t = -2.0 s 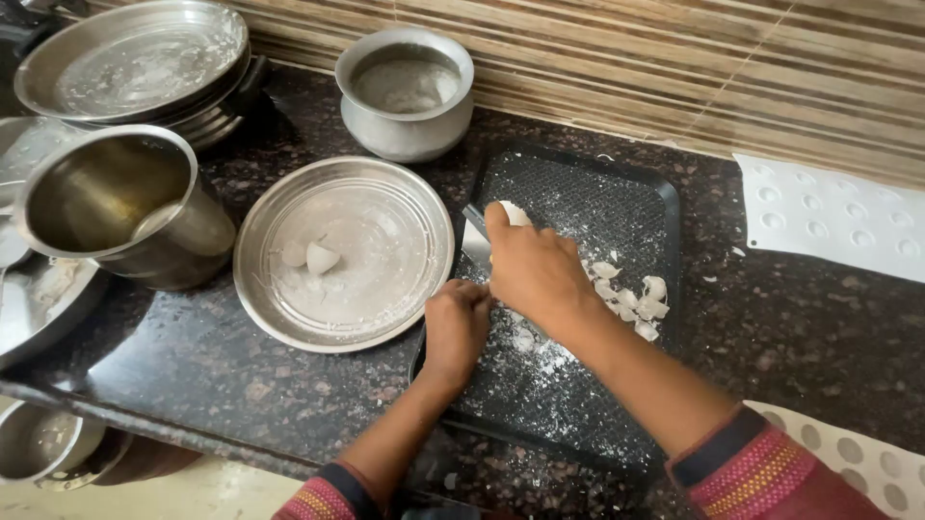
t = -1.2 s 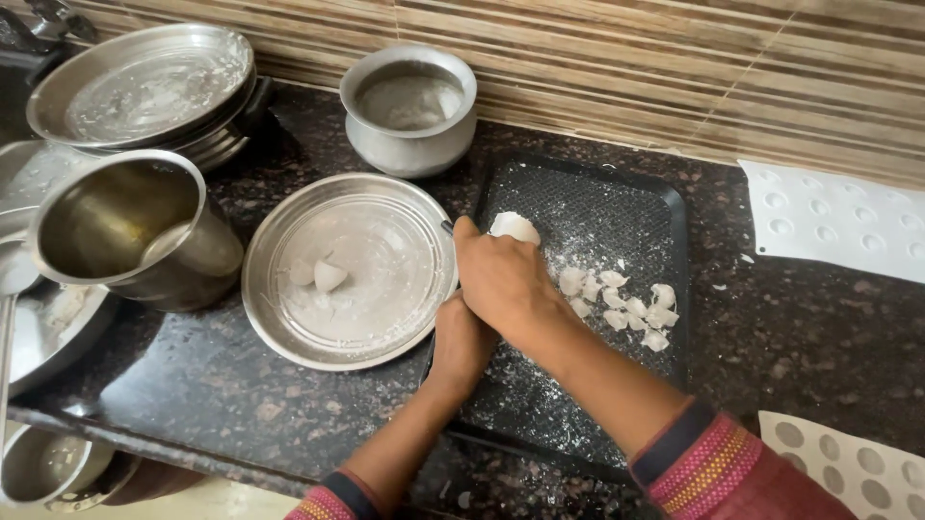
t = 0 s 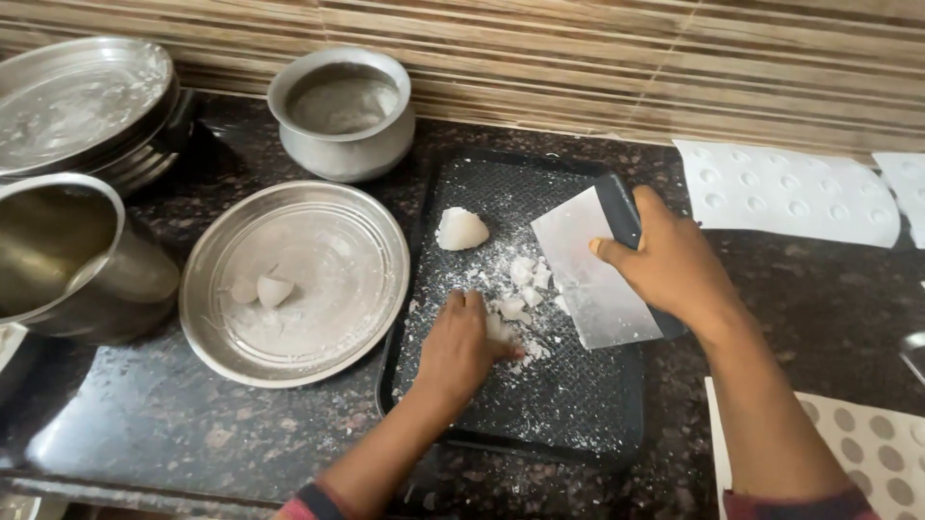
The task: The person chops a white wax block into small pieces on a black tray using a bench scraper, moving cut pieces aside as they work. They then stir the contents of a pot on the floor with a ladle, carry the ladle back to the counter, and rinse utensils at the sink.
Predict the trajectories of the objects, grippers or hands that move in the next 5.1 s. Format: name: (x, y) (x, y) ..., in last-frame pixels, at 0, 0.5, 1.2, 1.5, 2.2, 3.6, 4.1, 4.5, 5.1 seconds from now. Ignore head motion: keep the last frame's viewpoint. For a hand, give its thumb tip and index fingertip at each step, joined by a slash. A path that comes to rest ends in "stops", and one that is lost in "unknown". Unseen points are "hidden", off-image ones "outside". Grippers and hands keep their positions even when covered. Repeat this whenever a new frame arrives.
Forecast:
steel bench scraper with dark handle: (604, 266) (594, 308) (549, 316) (517, 313) (477, 288) (550, 299) (506, 278) (513, 277) (521, 286)
small white wax piece: (500, 331) (503, 297) (476, 305) (466, 310) hidden (505, 302) stops
left hand: (520, 355)/(478, 307) (509, 300)/(504, 287) (468, 306)/(469, 294) (474, 312)/(468, 302) (471, 319)/(467, 314) (489, 313)/(502, 308) (493, 311)/(496, 307) (499, 308)/(491, 306) (497, 312)/(501, 303)
right hand: (593, 248)/(629, 226) (590, 283)/(616, 263) (549, 295)/(574, 264) (511, 296)/(531, 264) (480, 293)/(477, 259) (546, 281)/(572, 246) (517, 289)/(529, 267) (525, 288)/(540, 255) (526, 281)/(542, 256)

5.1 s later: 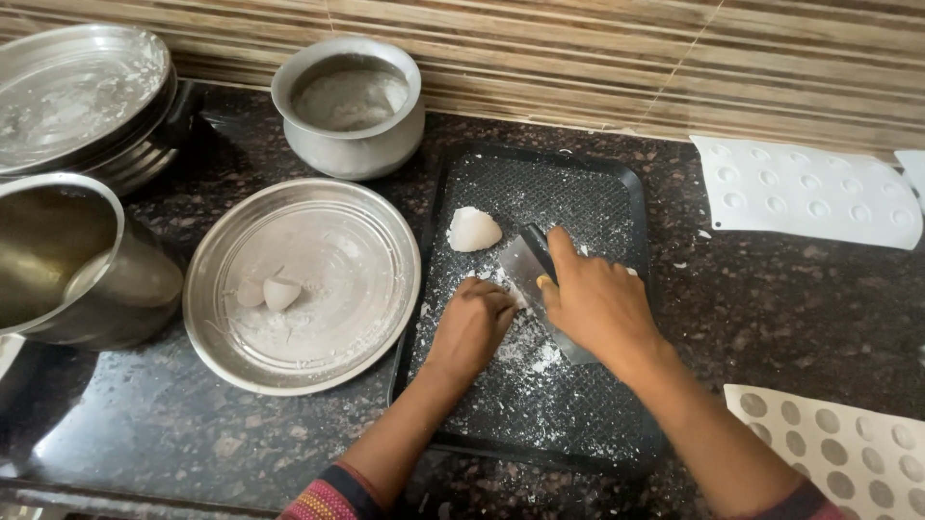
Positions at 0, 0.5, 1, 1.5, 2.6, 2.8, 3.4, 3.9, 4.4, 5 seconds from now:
steel bench scraper with dark handle: (538, 286) (545, 287) (528, 283) (509, 267) (642, 269) (675, 253) (539, 337) (583, 321) (576, 352) (517, 325)
small white wax piece: (516, 298) (516, 297) (511, 298) (508, 300) (528, 282) (555, 290) hidden hidden hidden hidden
thin translucent wax piece: (250, 293) (250, 293) (250, 293) (250, 293) (250, 293) (250, 293) (250, 293) (370, 316) (486, 338) (488, 337)
left hand: (510, 311)/(514, 301) (507, 313)/(512, 304) (507, 308)/(511, 302) (505, 314)/(507, 311) (527, 311)/(514, 269) (555, 313)/(559, 273) (353, 293)/(361, 274) (239, 289)/(206, 250) (494, 353)/(478, 329) (494, 342)/(485, 327)
right hand: (543, 281)/(560, 254) (546, 279)/(568, 251) (534, 275)/(548, 245) (522, 273)/(530, 242) (636, 247)/(670, 231) (669, 234)/(705, 215) (539, 327)/(551, 287) (584, 309)/(613, 267) (572, 330)/(610, 301) (515, 315)/(539, 269)

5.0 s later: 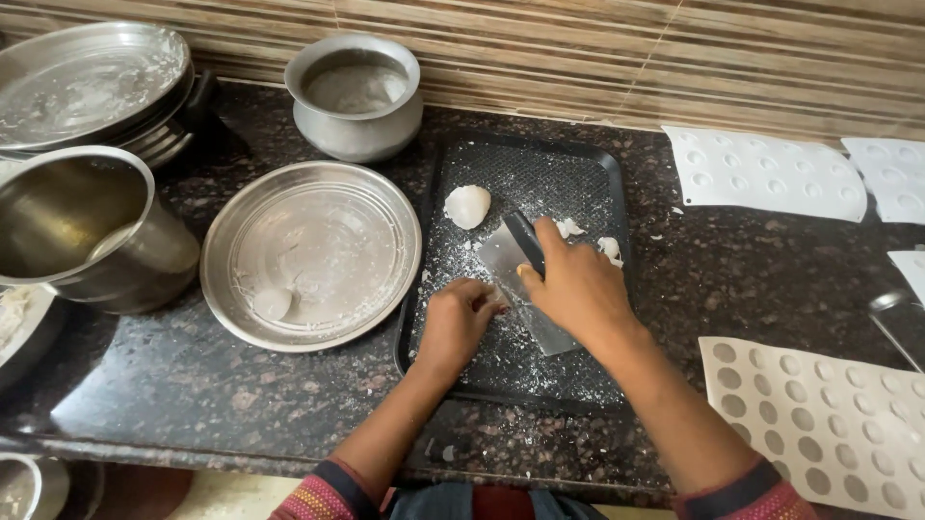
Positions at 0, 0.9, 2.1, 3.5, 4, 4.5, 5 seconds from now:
steel bench scraper with dark handle: (525, 280) (502, 255) (493, 254) (530, 270) (548, 270) (529, 279) (526, 272)
left hand: (501, 305)/(493, 292) (489, 303)/(493, 299) (483, 304)/(495, 295) (482, 296)/(482, 282) (507, 307)/(493, 287) (499, 304)/(495, 293) (495, 303)/(495, 298)
right hand: (522, 271)/(543, 231) (512, 268)/(518, 225) (506, 268)/(517, 236) (522, 258)/(545, 219) (543, 254)/(576, 221) (525, 272)/(549, 228) (516, 251)/(526, 209)

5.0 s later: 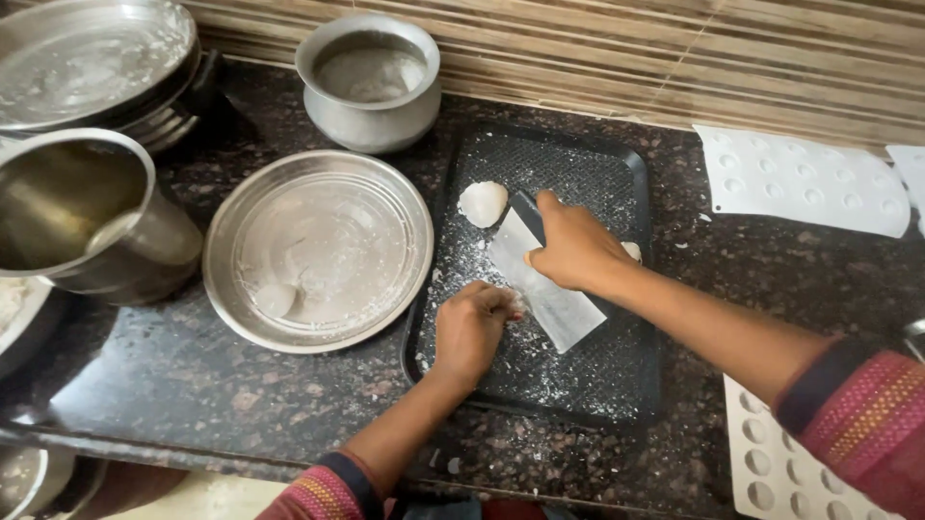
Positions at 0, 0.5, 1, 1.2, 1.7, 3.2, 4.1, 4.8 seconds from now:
steel bench scraper with dark handle: (543, 277) (511, 262) (520, 260) (526, 266) (564, 273) (589, 276) (573, 270) (473, 243)
thin translucent wax piece: (515, 303) (513, 302) (515, 298) (512, 299) (525, 291) (544, 287) (529, 295) (541, 292)
left hand: (509, 308)/(510, 303) (515, 304)/(509, 296) (518, 304)/(503, 295) (515, 305)/(503, 289) (529, 309)/(523, 278) (549, 294)/(538, 277) (527, 297)/(523, 290) (580, 346)/(594, 341)
right hand: (534, 256)/(546, 210) (520, 262)/(530, 230) (524, 256)/(536, 219) (527, 259)/(545, 221) (567, 258)/(602, 232) (579, 264)/(603, 218) (553, 261)/(559, 201) (517, 252)/(501, 220)

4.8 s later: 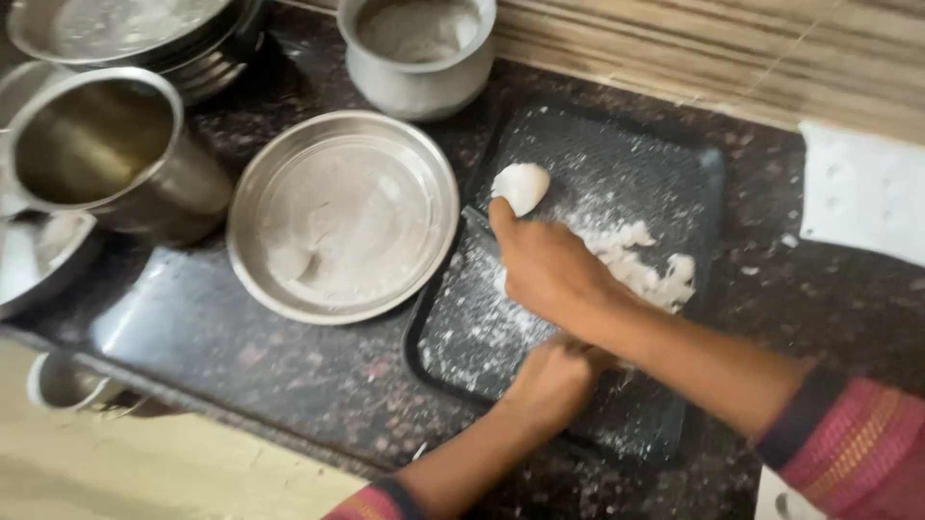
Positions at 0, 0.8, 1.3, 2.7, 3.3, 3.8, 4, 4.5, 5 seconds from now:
steel bench scraper with dark handle: (484, 234) (642, 228) (587, 299) (519, 267) (624, 230) (731, 254) (620, 272) (598, 285) (642, 315)
thin translucent wax piece: (550, 301) (566, 300) (538, 303) hidden (531, 274) (586, 289) hidden hidden hidden
rounded white wax piece: (292, 261) (292, 261) (292, 261) (292, 261) (292, 261) (292, 261) (292, 261) (285, 261) (473, 282)
left hand: (593, 364)/(610, 361) (574, 317)/(571, 300) (531, 311)/(538, 300) (525, 323)/(532, 318) (523, 328)/(490, 272) (585, 302)/(589, 276) (431, 251)/(442, 237) (285, 280)/(276, 242) (472, 300)/(470, 264)
right hand: (531, 251)/(520, 212) (637, 218)/(677, 185) (587, 291)/(626, 256) (531, 285)/(540, 250) (607, 219)/(638, 182) (724, 236)/(780, 208) (601, 253)/(636, 218) (586, 269)/(623, 215) (634, 289)/(689, 244)

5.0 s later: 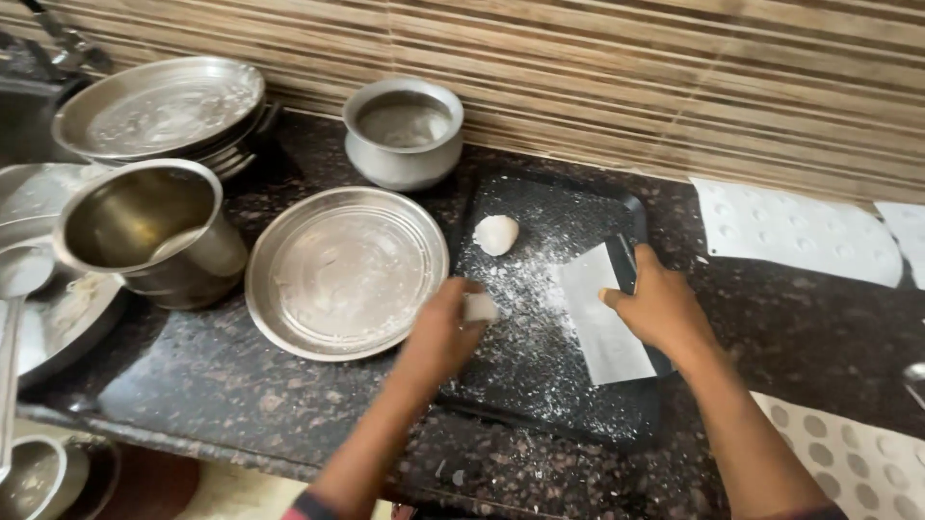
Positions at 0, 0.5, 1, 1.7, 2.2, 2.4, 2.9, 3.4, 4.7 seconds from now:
steel bench scraper with dark handle: (613, 313) (601, 337) (583, 316) (582, 309) (550, 296) (545, 294) (532, 284) (528, 271) (602, 311)
rounded white wax piece: (478, 308) (512, 341) (532, 322) (529, 308) (529, 303) (530, 307) (531, 316) (534, 315) (538, 317)
left hand: (482, 319)/(477, 290) (508, 360)/(497, 338) (524, 331)/(519, 314) (525, 331)/(522, 311) (527, 325)/(525, 309) (528, 331)/(523, 311) (530, 336)/(523, 314) (535, 334)/(521, 309) (523, 328)/(520, 308)
right hand: (604, 293)/(634, 256) (596, 322)/(626, 296) (575, 301)/(600, 257) (565, 295)/(593, 254) (548, 289)/(554, 259) (540, 280)/(549, 251) (536, 283)/(546, 254) (536, 282)/(543, 255) (595, 292)/(616, 265)

